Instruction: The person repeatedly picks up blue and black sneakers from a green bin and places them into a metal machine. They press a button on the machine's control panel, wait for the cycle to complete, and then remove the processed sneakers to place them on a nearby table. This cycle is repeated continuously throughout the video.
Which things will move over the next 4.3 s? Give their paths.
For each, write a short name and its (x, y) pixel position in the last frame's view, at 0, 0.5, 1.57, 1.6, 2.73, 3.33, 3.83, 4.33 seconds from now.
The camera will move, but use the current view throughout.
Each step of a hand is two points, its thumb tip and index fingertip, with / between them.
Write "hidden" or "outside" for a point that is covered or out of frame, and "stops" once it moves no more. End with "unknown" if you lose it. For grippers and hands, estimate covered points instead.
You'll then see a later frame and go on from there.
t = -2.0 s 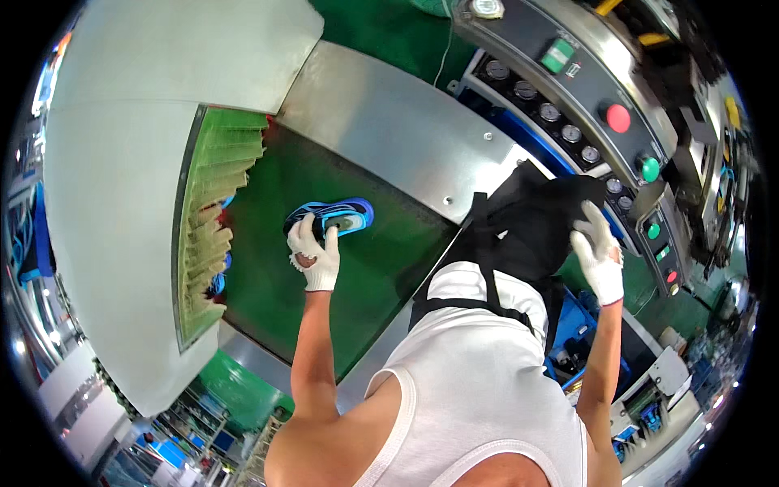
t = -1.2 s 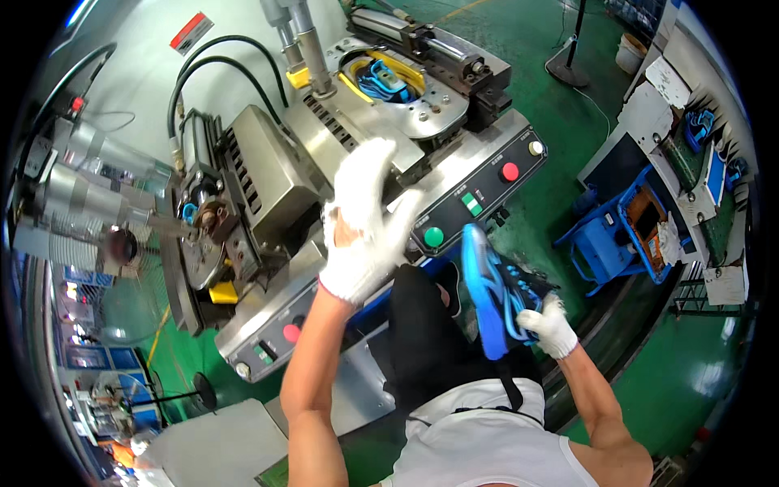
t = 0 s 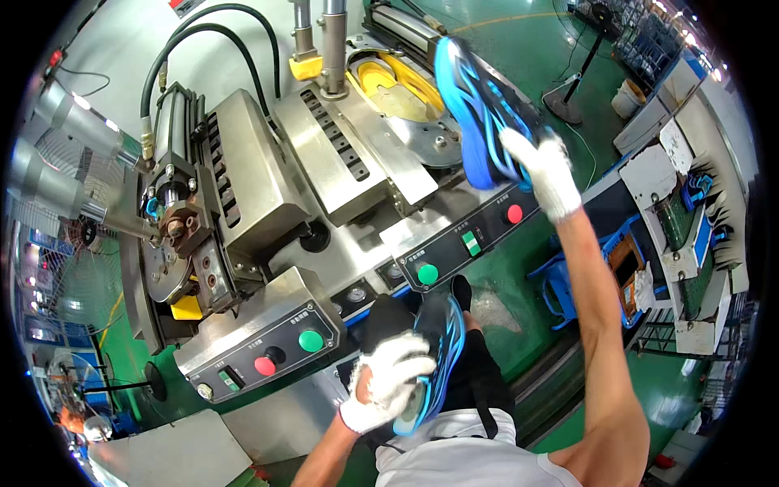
blue and black sneaker: (489, 119) (395, 95) (391, 58) stops
blue and black sneaker: (431, 359) (377, 373) (572, 411) (587, 403) hidden hidden hidden hidden
blue and black sneaker: hidden hidden hidden hidden outside outside (299, 483) (297, 479)
left hand: (412, 376)/(426, 364) (389, 412)/(399, 399) (518, 374)/(537, 365) (542, 381)/(565, 373) (330, 426)/(326, 425) outside (342, 474)/(313, 465) (329, 476)/(311, 467)
right hand: (500, 139)/(512, 135) (388, 94)/(405, 87) (484, 420)/(530, 364) (503, 412)/(552, 366) (589, 300)/(589, 292) (529, 275)/(534, 253) (441, 357)/(426, 330) (348, 464)/(316, 442)

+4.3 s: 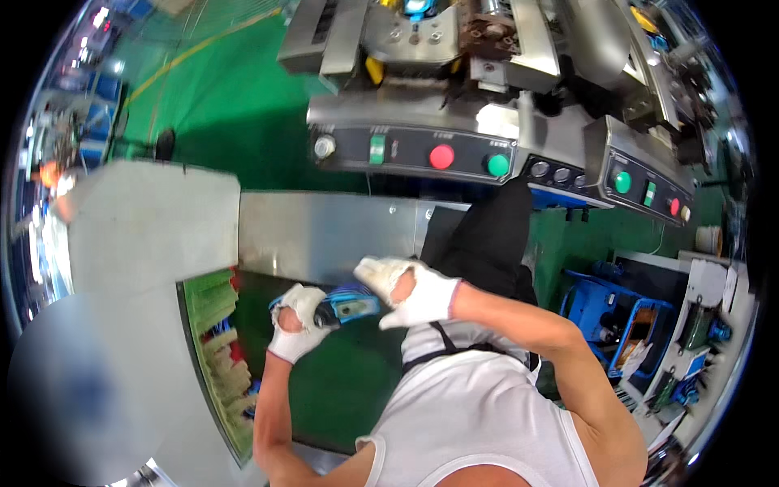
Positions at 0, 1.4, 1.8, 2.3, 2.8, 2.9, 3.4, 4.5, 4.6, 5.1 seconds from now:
blue and black sneaker: (333, 306) (559, 131) outside outside outside stops
blue and black sneaker: (419, 7) (289, 130) (302, 246) (299, 243) (314, 253) (313, 250) (527, 265) (695, 352) hidden hidden
left hand: (335, 322)/(326, 300) (260, 150)/(233, 125) (303, 266)/(278, 251) (307, 260)/(286, 244) (313, 262)/(296, 241) (313, 252)/(306, 241) (544, 263)/(549, 259) (467, 256)/(469, 237) (407, 252)/(402, 239) (269, 406)/(263, 423)
right hand: (385, 317)/(366, 271) (558, 194)/(560, 174) outside outside (443, 184)/(456, 127) (467, 190)/(476, 145) (502, 325)/(548, 271) (698, 321)/(699, 331) (677, 306)/(679, 313) (575, 256)/(590, 239)

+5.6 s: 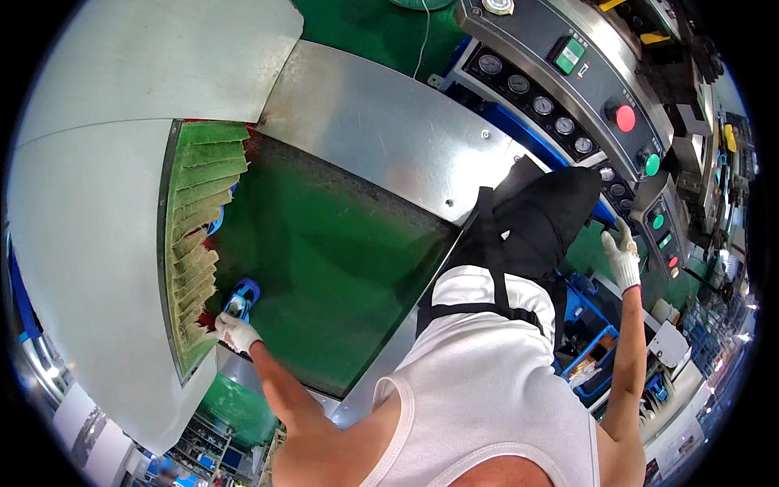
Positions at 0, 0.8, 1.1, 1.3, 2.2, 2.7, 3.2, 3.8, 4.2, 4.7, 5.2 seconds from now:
blue and black sneaker: (736, 165) (736, 165) (736, 165) (736, 165) (706, 248) (574, 224) (562, 218) (586, 256) (622, 405) (602, 425) hidden
blue and black sneaker: (239, 304) (614, 205) (648, 309) (630, 301) (675, 291) (706, 161) (736, 165) stops
left hand: (223, 313)/(221, 316) (582, 238)/(597, 226) (703, 236)/(719, 223) (717, 182)/(724, 160) (711, 238)/(721, 244) (565, 246)/(582, 241) (551, 242)/(570, 235) (602, 252)/(610, 251) (599, 420)/(613, 437) (563, 303)/(571, 305) (389, 206)/(381, 191)
right hand: (605, 235)/(618, 217) (551, 236)/(566, 211) (617, 321)/(620, 293) (603, 317)/(599, 302) (652, 301)/(653, 296) (704, 150)/(705, 157) (707, 172)/(719, 175) (581, 285)/(613, 268) (598, 395)/(600, 398) (600, 416)/(586, 423) (590, 342)/(585, 339)

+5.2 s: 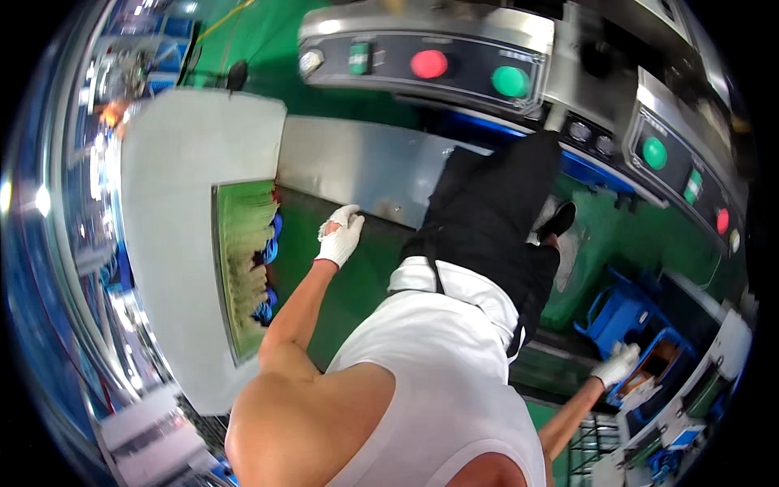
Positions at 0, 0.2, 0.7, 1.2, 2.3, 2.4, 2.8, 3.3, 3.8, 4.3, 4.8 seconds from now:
blue and black sneaker: outside outside outside outside outside outside (296, 100) (324, 166) (325, 167) (327, 176) (552, 237)
blue and black sneaker: (270, 241) (270, 241) (271, 236) (333, 231) (569, 208) (567, 192) outside outside outside outside outside
left hand: (358, 219)/(354, 209) (303, 246)/(293, 236) (281, 246)/(268, 245) (347, 251)/(329, 233) outside outside (296, 125)/(273, 102) (338, 197)/(320, 176) (337, 193)/(321, 175) (333, 184)/(332, 176) (537, 213)/(541, 211)
right hand: (639, 350)/(637, 347) (624, 278)/(635, 274) (625, 227)/(639, 214) (412, 231)/(408, 184) (565, 270)/(581, 222) (562, 253)/(584, 209) (502, 15)/(508, 12) outside outside (480, 122)/(482, 76) (470, 283)/(545, 228)

